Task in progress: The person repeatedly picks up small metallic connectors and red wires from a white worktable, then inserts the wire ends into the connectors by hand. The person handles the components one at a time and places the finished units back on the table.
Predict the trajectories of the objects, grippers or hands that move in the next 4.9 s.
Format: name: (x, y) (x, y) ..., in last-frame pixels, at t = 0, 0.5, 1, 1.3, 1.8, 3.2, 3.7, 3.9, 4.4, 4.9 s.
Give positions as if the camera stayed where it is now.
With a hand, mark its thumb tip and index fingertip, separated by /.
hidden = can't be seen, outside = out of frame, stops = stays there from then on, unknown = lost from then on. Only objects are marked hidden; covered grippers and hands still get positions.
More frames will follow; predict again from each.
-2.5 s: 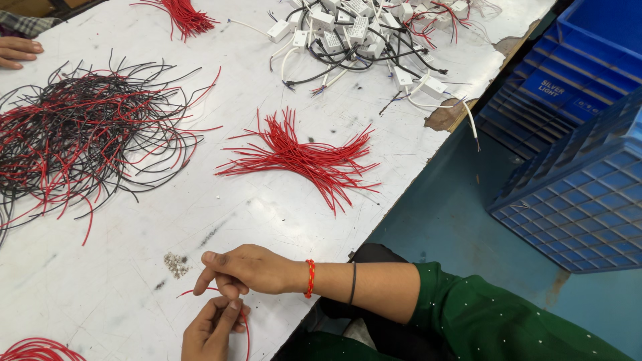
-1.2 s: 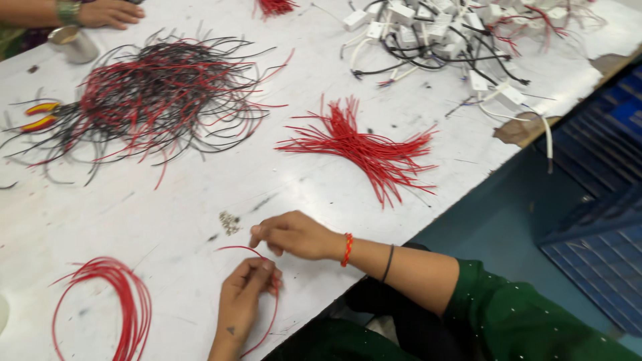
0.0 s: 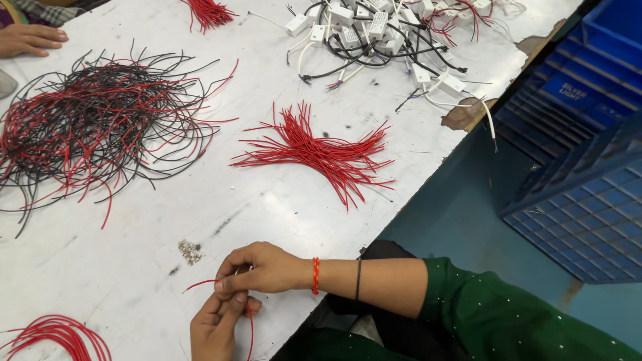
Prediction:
single red wire: (250, 313) (243, 301) (241, 290) (241, 288) (241, 286) (255, 294) (237, 295) (229, 296) (240, 294) (243, 293)
left hand: (240, 295)/(248, 290) (242, 298)/(247, 296) (243, 298)/(247, 295) (242, 297)/(247, 295) (243, 296)/(247, 295) (263, 301)/(259, 306) (243, 295)/(243, 296) (235, 293)/(235, 295) (245, 292)/(246, 293) (249, 294)/(247, 293)
right hand: (225, 288)/(224, 287) (226, 261)/(225, 265) (229, 245)/(228, 250) (231, 242)/(229, 248) (231, 241)/(229, 247) (244, 216)/(238, 221) (256, 191)/(242, 205) (240, 216)/(235, 221) (225, 252)/(222, 262) (225, 269)/(221, 277)

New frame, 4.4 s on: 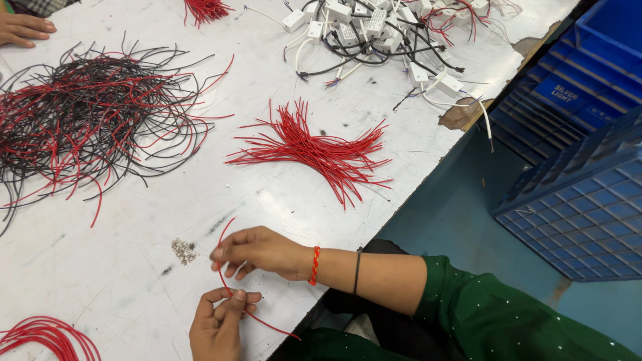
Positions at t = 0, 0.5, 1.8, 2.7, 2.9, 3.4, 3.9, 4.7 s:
single red wire: (233, 296) (236, 295) (248, 329) (246, 341) (240, 345) (277, 317) (272, 339) (261, 343)
left hand: (238, 293)/(238, 294) (242, 296)/(240, 294) (237, 296)/(244, 283) (237, 296)/(252, 291) (236, 296)/(251, 290) (247, 294)/(250, 293) (239, 297)/(243, 298) (238, 299)/(241, 304)
right hand: (218, 253)/(215, 263) (218, 270)/(214, 278) (219, 291)/(217, 290) (226, 289)/(225, 292) (224, 286)/(223, 291) (232, 284)/(231, 286) (227, 288)/(223, 289) (224, 287)/(220, 293)

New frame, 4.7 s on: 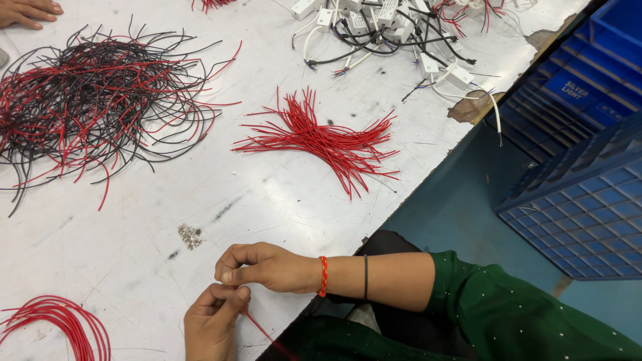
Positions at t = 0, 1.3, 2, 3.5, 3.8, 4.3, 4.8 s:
single red wire: (263, 332) (268, 327) (266, 323) (275, 333) (263, 335) (268, 318) (264, 341)
left hand: (240, 288)/(243, 293) (236, 292)/(234, 295) (231, 285)/(246, 285) (241, 291)/(252, 291) (253, 293)/(253, 300) (250, 285)/(252, 291) (246, 281)/(250, 284)
right hand: (227, 275)/(223, 281) (230, 281)/(224, 283) (231, 277)/(226, 279) (233, 275)/(234, 281) (234, 277)/(238, 286) (229, 273)/(227, 279) (229, 264)/(225, 272)

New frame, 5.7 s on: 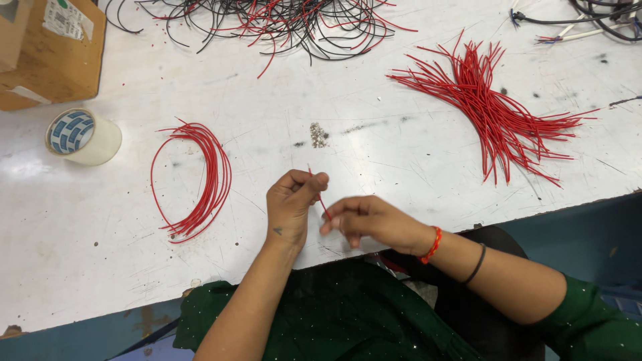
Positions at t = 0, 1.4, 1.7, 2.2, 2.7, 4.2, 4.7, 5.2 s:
small metal connector: (379, 98) (379, 98) (378, 113) (375, 132) (372, 152) hidden hidden hidden
left hand: (323, 176)/(318, 183) (326, 169)/(334, 169) (327, 169)/(334, 169) (326, 170)/(333, 170) (327, 170)/(335, 171) (331, 181)/(336, 180) stops
right hand: (338, 217)/(326, 219) (388, 122)/(386, 100) (381, 122)/(379, 114) (373, 162)/(373, 159) (378, 155)/(375, 149) (389, 169)/(390, 170) stops

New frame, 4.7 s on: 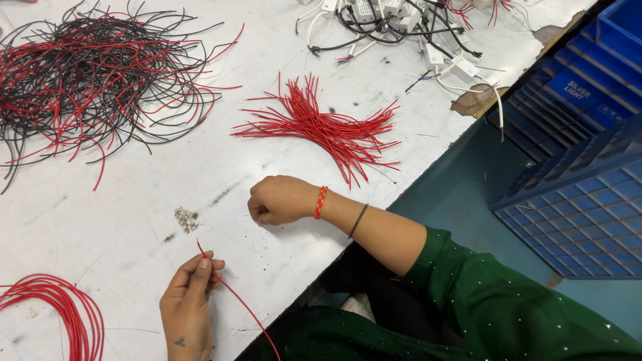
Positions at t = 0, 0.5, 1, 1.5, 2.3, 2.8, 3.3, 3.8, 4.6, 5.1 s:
single red wire: (240, 300) (240, 300) (238, 298) (240, 301) (240, 300) (237, 299) (258, 278) stops
small metal connector: hidden hidden (248, 233) (244, 232) (238, 231) (232, 231) (220, 258) (219, 261) (221, 258) hidden
left hand: (205, 260)/(213, 256) (206, 261)/(214, 256) (205, 261)/(213, 256) (205, 262)/(213, 256) (206, 262)/(214, 256) (199, 263)/(206, 258) (212, 263)/(219, 259) (218, 263)/(225, 261) (219, 260)/(225, 258) (214, 262)/(219, 257)
right hand: (263, 220)/(265, 221) (258, 223)/(260, 220) (254, 234)/(253, 230) (258, 228)/(256, 227) (244, 232)/(244, 229) (237, 235)/(236, 230) (229, 259)/(228, 254) (227, 264)/(227, 258) (226, 261)/(220, 257) (208, 240)/(198, 260)

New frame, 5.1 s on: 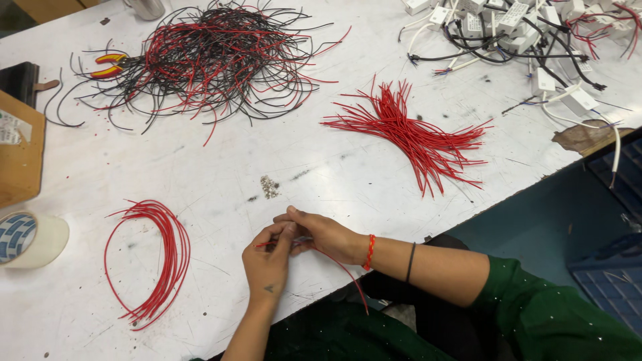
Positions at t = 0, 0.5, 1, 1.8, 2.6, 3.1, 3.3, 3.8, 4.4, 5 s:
single red wire: (326, 255) (322, 261) (321, 263) (320, 263) (319, 224) (297, 275) (305, 274) (308, 274) (306, 277) (331, 278)
left hand: (289, 228)/(293, 227) (288, 227)/(290, 225) (290, 227)/(292, 225) (288, 230)/(278, 240) (279, 223)/(280, 214) (284, 223)/(289, 215) (294, 229)/(301, 223) (303, 233)/(311, 234) (298, 230)/(305, 227) (317, 240)/(319, 249)
right hand: (292, 207)/(276, 224) (296, 201)/(276, 221) (298, 200)/(272, 224) (296, 208)/(279, 237) (304, 190)/(300, 209) (298, 198)/(299, 209) (296, 211)/(295, 211) (296, 214)/(292, 216) (299, 219)/(297, 223) (306, 226)/(303, 232)

